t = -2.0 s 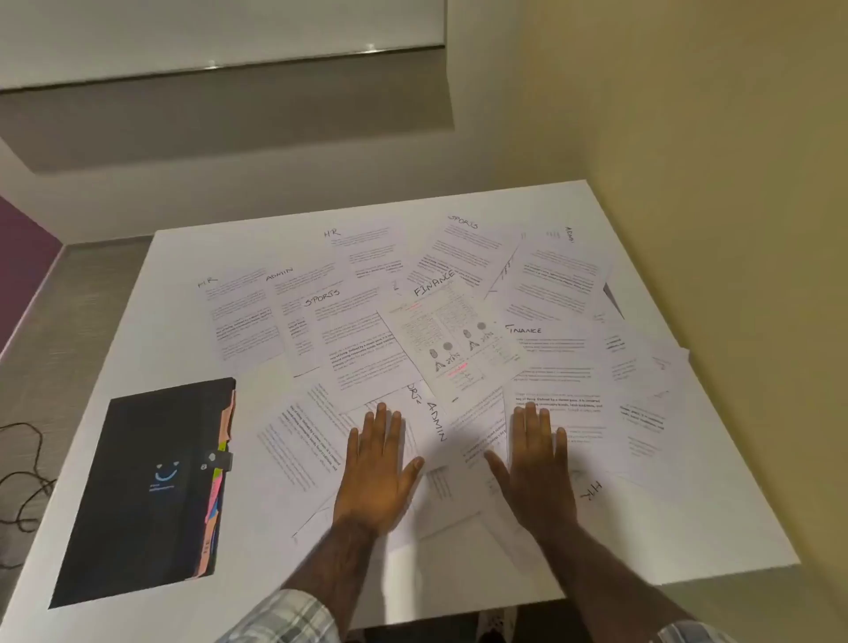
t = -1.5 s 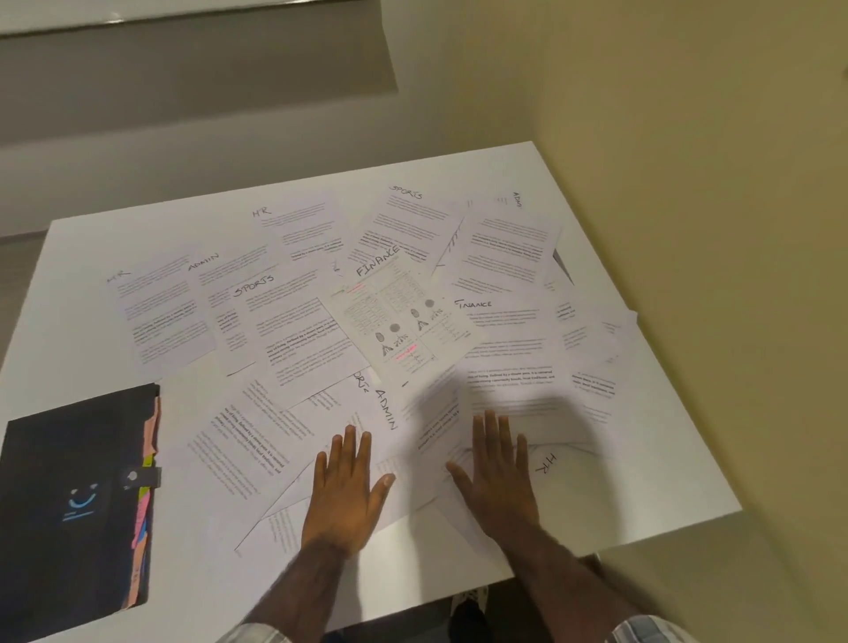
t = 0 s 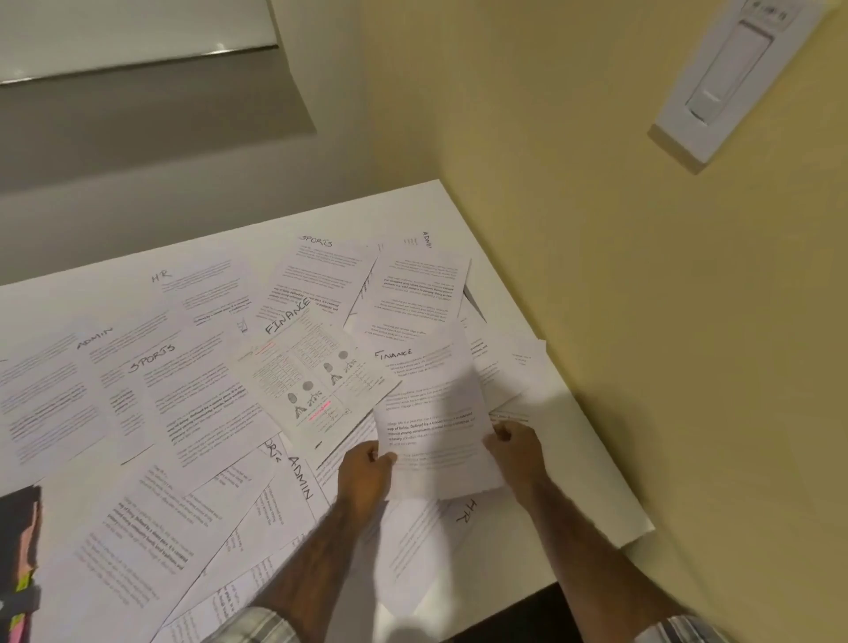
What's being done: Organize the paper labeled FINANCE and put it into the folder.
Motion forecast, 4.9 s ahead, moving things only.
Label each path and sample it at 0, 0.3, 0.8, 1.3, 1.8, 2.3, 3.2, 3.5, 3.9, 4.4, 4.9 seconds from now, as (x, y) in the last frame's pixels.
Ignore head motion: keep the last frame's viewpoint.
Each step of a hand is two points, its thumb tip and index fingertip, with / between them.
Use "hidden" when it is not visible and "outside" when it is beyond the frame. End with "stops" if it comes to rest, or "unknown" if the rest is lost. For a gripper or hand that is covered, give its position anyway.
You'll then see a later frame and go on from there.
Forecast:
FINANCE text sheet: (432, 418) (442, 429) (382, 428) (346, 424) (406, 426) (412, 412) (281, 415) (275, 404) (286, 455) (311, 454) (285, 450)
FINANCE sheet with diagrams: (314, 378) (314, 378) (314, 378) (314, 378) (307, 364) (329, 370) (243, 402) (235, 402) hidden hidden hidden
left hand: (392, 457)/(394, 460) (390, 473)/(391, 478) (330, 486)/(322, 502) (256, 460)/(247, 483) (295, 399)/(259, 409) (278, 386)/(283, 388) (234, 464)/(249, 445) (229, 464)/(236, 440) (256, 475)/(254, 455) (276, 483)/(277, 468) (250, 466)/(257, 458)
right hand: (491, 445)/(488, 446) (494, 460)/(497, 468) (428, 446)/(426, 447) (398, 432)/(395, 432) (461, 437)/(458, 427) (461, 421)/(456, 424) (336, 413)/(326, 392) (323, 403)/(324, 371) (355, 422)/(340, 422) (373, 441)/(358, 430) (381, 439)/(373, 428)

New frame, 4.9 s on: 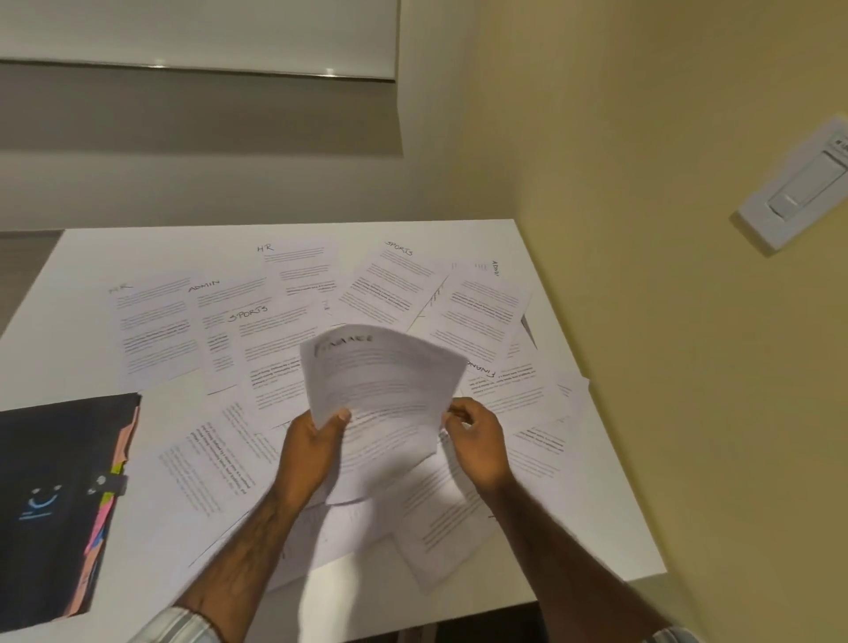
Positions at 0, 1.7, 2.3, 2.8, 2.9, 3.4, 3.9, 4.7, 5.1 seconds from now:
FINANCE text sheet: (378, 404) (235, 440) (281, 384) (314, 364) (316, 367) hidden hidden hidden hidden
FINANCE text sheet: (474, 316) (471, 310) (491, 313) (394, 433) (396, 438) (392, 443) (392, 410) (465, 414) (495, 407)
FINANCE text sheet: (219, 461) (219, 461) (219, 461) (219, 461) (219, 461) (219, 461) (219, 461) (219, 461) (263, 480)
left hand: (344, 411)/(350, 406) (204, 442)/(201, 427) (246, 387)/(250, 370) (336, 398)/(346, 386) (340, 402)/(353, 392) (350, 426)/(349, 417) (361, 454)/(348, 418) (365, 458)/(351, 437) (371, 528)/(338, 504)
right hand: (447, 419)/(442, 409) (487, 356)/(496, 359) (530, 271)/(511, 268) (361, 301)/(354, 299) (364, 308)/(362, 309) (387, 311)/(394, 269) (456, 430)/(448, 408) (497, 432)/(497, 418) (525, 427)/(526, 428)

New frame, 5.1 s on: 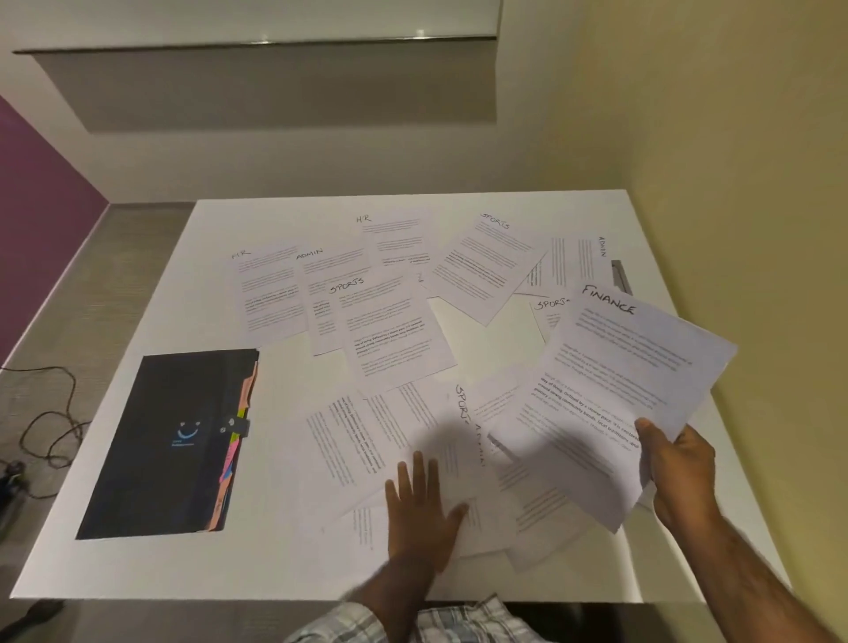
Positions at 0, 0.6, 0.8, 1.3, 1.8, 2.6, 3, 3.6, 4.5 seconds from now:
FINANCE text sheet: (612, 398) (632, 407) (636, 410) (642, 409) (624, 400) (592, 381) (606, 295) (533, 281) hidden
FINANCE text sheet: (364, 440) (377, 437) (372, 436) (374, 432) (396, 453) (783, 408) (779, 428) (731, 476) (617, 450)
left hand: (464, 501)/(430, 472) (439, 466)/(393, 427) (430, 466)/(380, 425) (397, 478)/(398, 471) (406, 505)/(409, 504) (566, 395)/(555, 403) (497, 343)/(464, 332) (474, 365)/(454, 374) (469, 418)/(488, 410)
right hand: (641, 423)/(642, 423) (665, 429)/(669, 416) (669, 434)/(672, 421) (676, 435)/(674, 432) (656, 420)/(660, 409) (573, 426)/(568, 409) (598, 420)/(583, 402) (578, 406)/(567, 381) (573, 422)/(560, 400)

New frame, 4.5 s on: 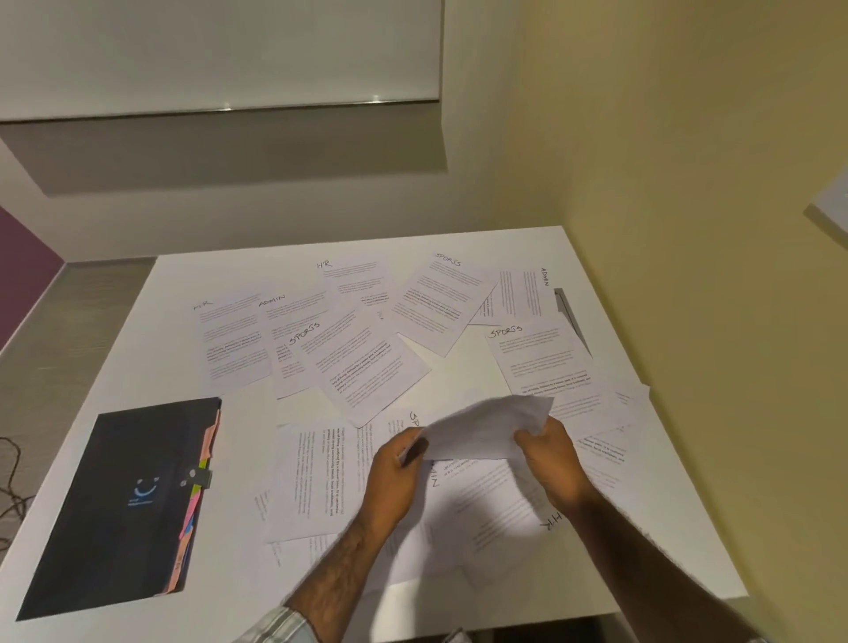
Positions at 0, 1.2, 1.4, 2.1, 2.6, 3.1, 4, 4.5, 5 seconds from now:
FINANCE text sheet: (477, 430) (490, 442) (450, 426) (287, 466) (256, 483) (254, 472) (244, 450) (166, 475) (152, 452)
left hand: (424, 443)/(440, 433) (439, 445)/(448, 441) (398, 424)/(407, 419) (133, 520)/(126, 515) (190, 483)/(164, 458) (207, 455)/(182, 436) (164, 433)/(163, 433) (144, 420)/(143, 422) (146, 419)/(146, 418)
right hand: (521, 438)/(509, 419) (532, 455)/(520, 442) (490, 438)/(483, 424) (324, 466)/(321, 456) (289, 486)/(289, 480) (287, 476)/(283, 473) (278, 458)/(274, 459) (203, 475)/(194, 476) (145, 475)/(137, 492)

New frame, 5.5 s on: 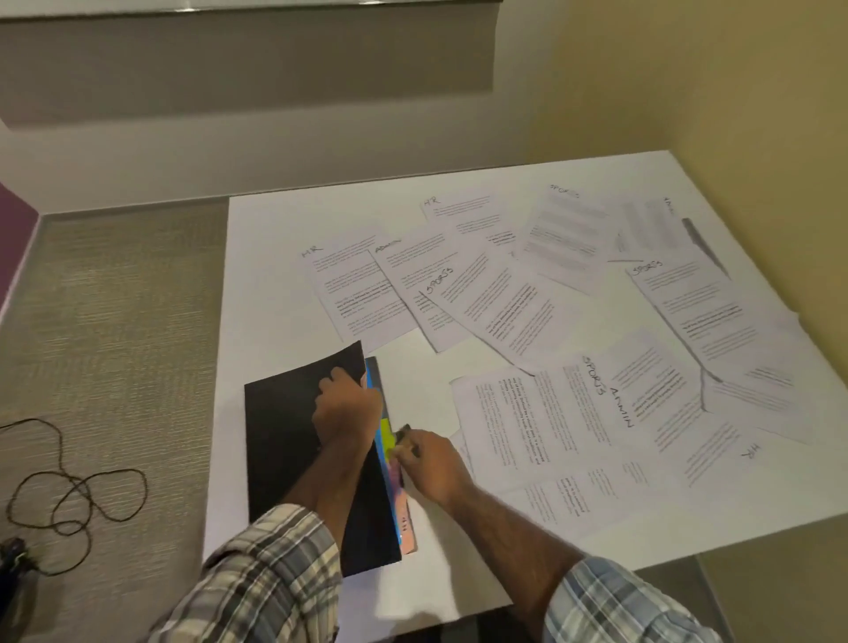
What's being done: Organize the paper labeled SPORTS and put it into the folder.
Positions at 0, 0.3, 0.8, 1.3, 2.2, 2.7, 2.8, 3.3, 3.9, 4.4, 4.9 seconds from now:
SPORTS text sheet: (698, 313) (698, 313) (698, 313) (698, 313) (686, 323) (653, 337) (642, 337) (603, 317) (627, 319) (576, 307) (553, 312)
left hand: (364, 390)/(347, 384) (433, 377)/(393, 349) (513, 355)/(475, 319) (577, 357)/(539, 339) (698, 306)/(699, 321) (666, 324)/(666, 314) (655, 321)/(653, 312) (525, 318)/(484, 331) (503, 325)/(486, 324) (532, 321)/(534, 307) (526, 296)/(545, 293)
right hand: (396, 448)/(400, 462) (495, 426)/(511, 421) (609, 386)/(634, 357) (695, 359)/(691, 347) (715, 374)/(713, 367) (718, 319)/(724, 307) (714, 317)/(706, 322) (681, 300)/(676, 301) (706, 305)/(702, 306) (653, 282)/(652, 291) (629, 287)/(616, 282)

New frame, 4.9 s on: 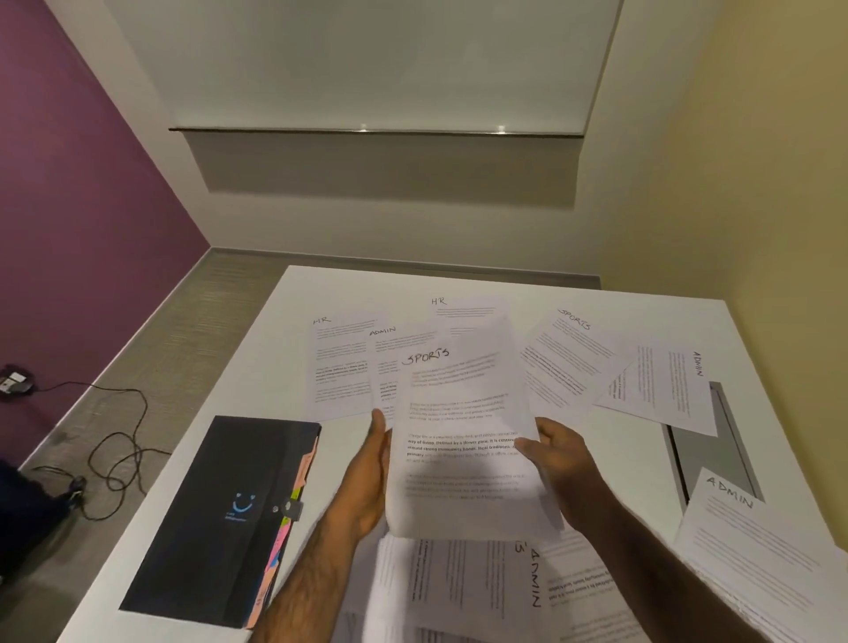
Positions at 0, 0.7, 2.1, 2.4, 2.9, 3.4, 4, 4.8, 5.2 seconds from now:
SPORTS text sheet: (464, 440) (479, 442) (399, 429) (430, 410) (445, 353) (452, 345) (502, 259) (486, 280) hidden
SPORTS text sheet: (567, 361) (567, 361) (558, 363) (550, 359) (534, 385) (549, 391) (586, 369) (582, 379) (556, 389)
left hand: (387, 416)/(423, 419) (448, 469)/(450, 463) (370, 424)/(371, 418) (393, 398)/(394, 386) (458, 371)/(466, 363) (487, 389)/(486, 363) (514, 458)/(520, 442) (506, 456)/(514, 425) (519, 387)/(514, 364)
right hand: (518, 440)/(511, 431) (516, 459)/(514, 442) (560, 409)/(559, 399) (568, 420)/(562, 417) (598, 451)/(589, 433) (612, 437)/(607, 396) (632, 405)/(632, 378) (639, 420)/(636, 390) (611, 439)/(604, 408)

